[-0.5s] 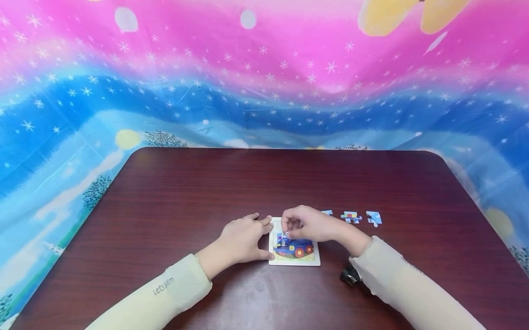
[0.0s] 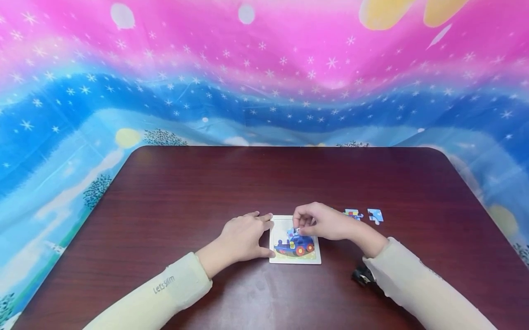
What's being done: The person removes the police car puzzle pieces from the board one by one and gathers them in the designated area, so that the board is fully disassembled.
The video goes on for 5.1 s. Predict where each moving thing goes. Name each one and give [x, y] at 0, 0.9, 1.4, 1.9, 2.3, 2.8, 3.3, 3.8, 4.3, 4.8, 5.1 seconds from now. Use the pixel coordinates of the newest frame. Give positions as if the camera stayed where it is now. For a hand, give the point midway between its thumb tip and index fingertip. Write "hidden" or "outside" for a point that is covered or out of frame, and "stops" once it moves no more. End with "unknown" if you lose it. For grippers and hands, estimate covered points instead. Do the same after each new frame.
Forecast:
blue puzzle piece with car hood: [294, 235] [326, 229] [335, 233] [335, 236] [338, 238] stops
left hand: [277, 242] [277, 239] [277, 239] [278, 239] [277, 239] [275, 244] [276, 252] [276, 253] [276, 256] stops
right hand: [300, 233] [334, 225] [340, 229] [341, 232] [346, 231] [322, 232] [297, 238] stops

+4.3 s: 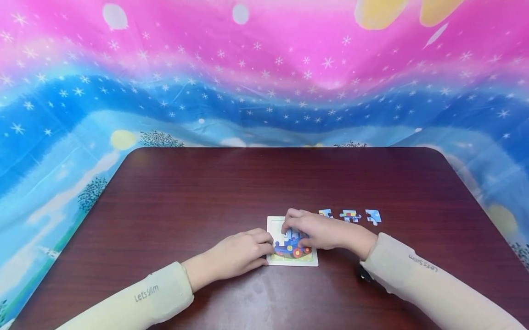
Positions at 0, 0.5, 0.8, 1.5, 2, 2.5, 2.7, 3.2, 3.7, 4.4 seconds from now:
blue puzzle piece with cartoon eye: [291, 238] [291, 238] [291, 238] [291, 238] [290, 238] [290, 238] [292, 235] [315, 226] [348, 226] [361, 235]
right hand: [293, 242] [294, 242] [294, 242] [293, 241] [292, 239] [291, 236] [294, 232] [315, 222] [349, 222] [361, 231]

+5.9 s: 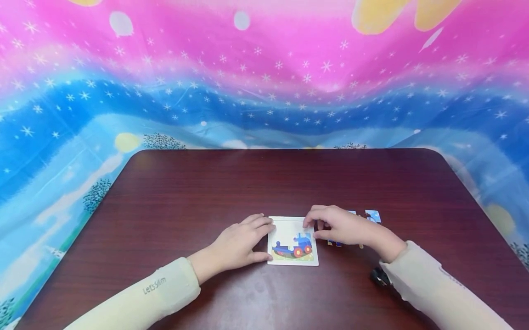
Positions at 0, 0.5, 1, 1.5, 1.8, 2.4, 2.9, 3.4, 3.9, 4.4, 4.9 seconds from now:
blue puzzle piece with car rear: [303, 238] [303, 238] [303, 238] [303, 238] [303, 238] [303, 237] [302, 237] [301, 236] [308, 228] [323, 223] [342, 220]
right hand: [312, 235] [303, 243] [302, 248] [302, 247] [302, 246] [301, 245] [303, 243] [303, 237] [309, 229] [324, 221] [343, 219]

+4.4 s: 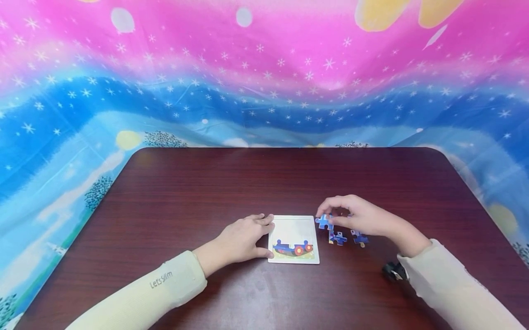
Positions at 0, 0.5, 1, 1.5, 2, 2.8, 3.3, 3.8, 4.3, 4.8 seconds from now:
blue puzzle piece with car rear: [325, 222] [343, 219] [361, 221] [378, 228] [384, 235] stops
right hand: [326, 220] [345, 218] [362, 218] [378, 225] [383, 231] [383, 230] [365, 227] [318, 229] [292, 241] [287, 247]

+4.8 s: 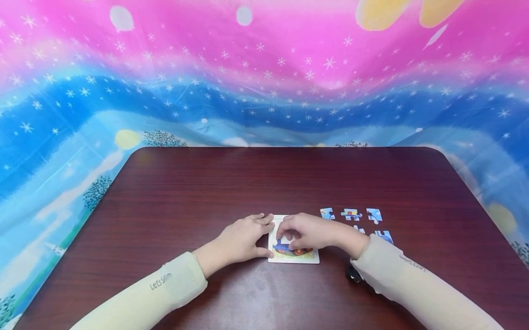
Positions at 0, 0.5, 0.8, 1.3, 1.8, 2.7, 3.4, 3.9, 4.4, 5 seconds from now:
corner puzzle piece with car bumper: [280, 249] [280, 249] [280, 249] [281, 249] [282, 249] [295, 246] [318, 251] [339, 258] [343, 260] [343, 260]
right hand: [287, 247] [288, 246] [287, 246] [286, 246] [288, 245] [300, 240] [326, 244] [343, 251] [347, 254] [342, 247]

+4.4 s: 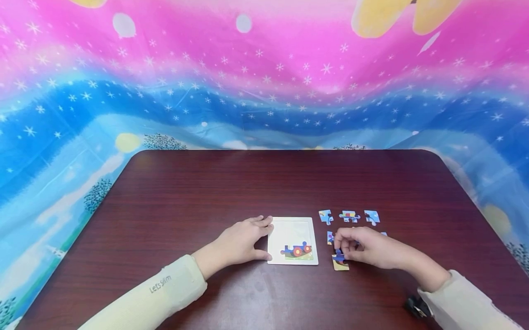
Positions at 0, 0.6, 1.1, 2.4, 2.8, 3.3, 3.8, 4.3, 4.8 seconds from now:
edge puzzle piece with red wheel: [293, 253] [293, 253] [293, 253] [293, 251] [293, 252] [293, 252] [294, 249] [307, 238] [337, 237]
right hand: [344, 255] [340, 248] [310, 246] [301, 250] [299, 252] [297, 252] [299, 247] [316, 236] [346, 236]

